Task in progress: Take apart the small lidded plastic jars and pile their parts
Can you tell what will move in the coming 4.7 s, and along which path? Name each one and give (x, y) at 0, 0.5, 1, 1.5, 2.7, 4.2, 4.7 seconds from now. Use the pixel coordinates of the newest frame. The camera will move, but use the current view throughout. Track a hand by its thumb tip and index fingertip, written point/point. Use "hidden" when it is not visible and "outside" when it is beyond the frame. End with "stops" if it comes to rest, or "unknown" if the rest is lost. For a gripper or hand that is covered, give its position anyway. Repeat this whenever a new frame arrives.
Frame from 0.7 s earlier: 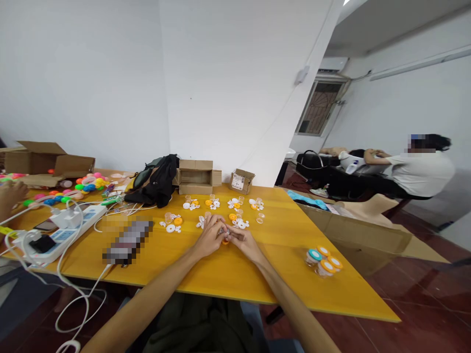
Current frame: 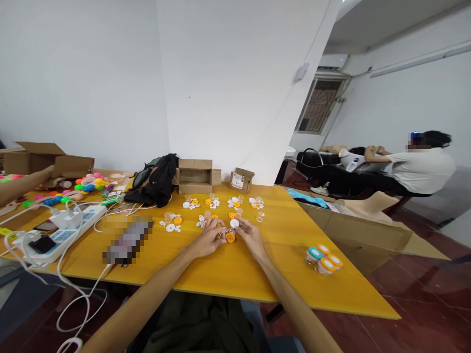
white plastic disc: (234, 224) (231, 225) (227, 228) (226, 230) (228, 229) (216, 234) (215, 237)
left hand: (223, 240)/(224, 242) (221, 238)/(224, 240) (222, 230)/(229, 232) (224, 231)/(226, 236) (227, 233)/(231, 232) (217, 232)/(221, 231) (219, 234)/(222, 236)
right hand: (232, 227)/(230, 218) (231, 229)/(228, 220) (226, 235)/(223, 224) (225, 235)/(221, 228) (228, 233)/(230, 232) (228, 231)/(232, 228) (228, 230)/(232, 228)

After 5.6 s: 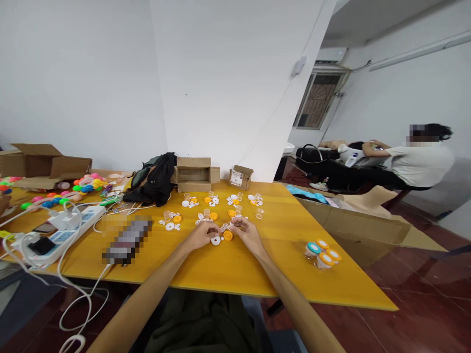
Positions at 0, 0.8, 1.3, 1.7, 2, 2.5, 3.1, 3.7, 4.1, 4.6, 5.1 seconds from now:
left hand: (215, 234)/(221, 238) (224, 230)/(230, 228) (225, 229)/(227, 234) (225, 229)/(225, 234) (225, 230)/(224, 234) (226, 230)/(227, 235) (218, 226)/(220, 231) (216, 228)/(219, 233) stops
right hand: (228, 227)/(231, 225) (225, 231)/(226, 228) (225, 233)/(226, 227) (224, 233)/(224, 230) (225, 232)/(224, 231) (226, 231)/(225, 230) (230, 224)/(231, 224) (225, 231)/(226, 231) (225, 232)/(225, 233) stops

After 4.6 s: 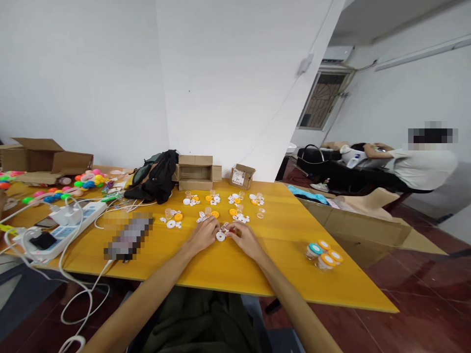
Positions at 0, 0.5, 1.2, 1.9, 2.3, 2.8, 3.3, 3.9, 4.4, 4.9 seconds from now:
orange jar lid: (232, 234) (232, 234) (232, 234) (232, 234) (232, 234) (232, 234) (232, 234) (233, 236) (236, 238) (260, 242)
left hand: (217, 227)/(219, 233) (217, 228)/(220, 234) (219, 234)/(222, 239) (218, 234)/(224, 233) (226, 244)/(230, 226) (233, 246)/(234, 224) (235, 250)/(234, 222) (237, 250)/(239, 231) (244, 248)/(246, 241) (266, 249)/(265, 245)
right hand: (225, 232)/(224, 233) (225, 232)/(223, 233) (226, 232)/(225, 233) (226, 232)/(223, 233) (233, 222)/(229, 227) (248, 213)/(241, 220) (238, 218)/(235, 226) (244, 214)/(239, 224) (257, 212)/(253, 219) (279, 214)/(274, 219)

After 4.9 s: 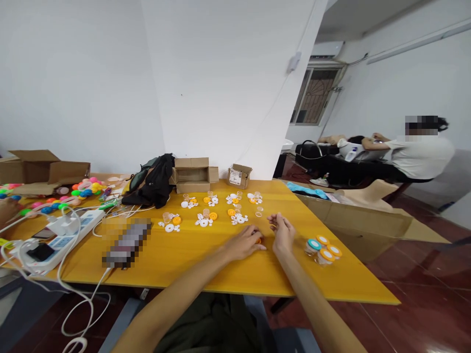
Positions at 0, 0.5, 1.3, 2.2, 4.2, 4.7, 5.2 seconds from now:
white plastic disc: hidden hidden (264, 230) (261, 229) (264, 215) stops
orange jar lid: (258, 241) (278, 232) (271, 226) hidden (267, 220) (269, 221) (272, 222)
left hand: (266, 248)/(265, 244) (277, 235)/(275, 232) (275, 243)/(274, 223) (255, 237)/(263, 223) (259, 193)/(265, 204) unknown
right hand: (277, 212)/(273, 218) (282, 216)/(277, 222) (274, 224)/(272, 223) (261, 230)/(260, 223) (258, 218)/(272, 210) (255, 213)/(270, 205) (289, 208)/(283, 202)

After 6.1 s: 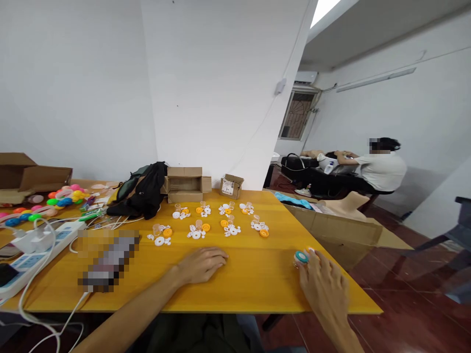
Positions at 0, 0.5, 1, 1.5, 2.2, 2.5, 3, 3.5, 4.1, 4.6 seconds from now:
small jar with orange lid: (313, 271) (312, 273) (223, 263) (222, 254) (223, 252) (223, 249) (222, 255) (220, 252) (210, 241) (209, 241)
left hand: (221, 265)/(230, 269) (222, 265)/(230, 268) (228, 271)/(230, 253) (222, 250)/(225, 253) (224, 250)/(223, 253) (224, 248)/(222, 250) (227, 260)/(220, 254) (223, 256)/(217, 251) (211, 246)/(212, 241) (209, 246)/(212, 242)
right hand: (301, 261)/(302, 249) (306, 278)/(301, 260) (223, 272)/(221, 254) (218, 260)/(221, 257) (218, 257)/(221, 255) (226, 248)/(222, 252) (223, 251)/(221, 253) (222, 243)/(221, 253) (211, 239)/(210, 239) (212, 239)/(210, 241)

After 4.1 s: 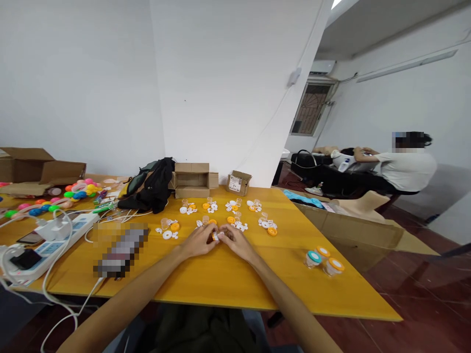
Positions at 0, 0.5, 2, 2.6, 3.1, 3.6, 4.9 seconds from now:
small jar with orange lid: (216, 236) (215, 237) (218, 236) (218, 237) (219, 238) (219, 240) (223, 247)
left hand: (217, 241)/(218, 236) (215, 242)/(217, 237) (215, 242)/(217, 237) (216, 243)/(217, 238) (215, 243)/(218, 238) (216, 246)/(218, 241) (219, 254)/(222, 246)
right hand: (217, 235)/(216, 234) (218, 234)/(216, 237) (255, 221)/(267, 215) (258, 216)/(264, 214) (260, 215)/(265, 216) (270, 209)/(275, 208) (266, 216)/(261, 210)

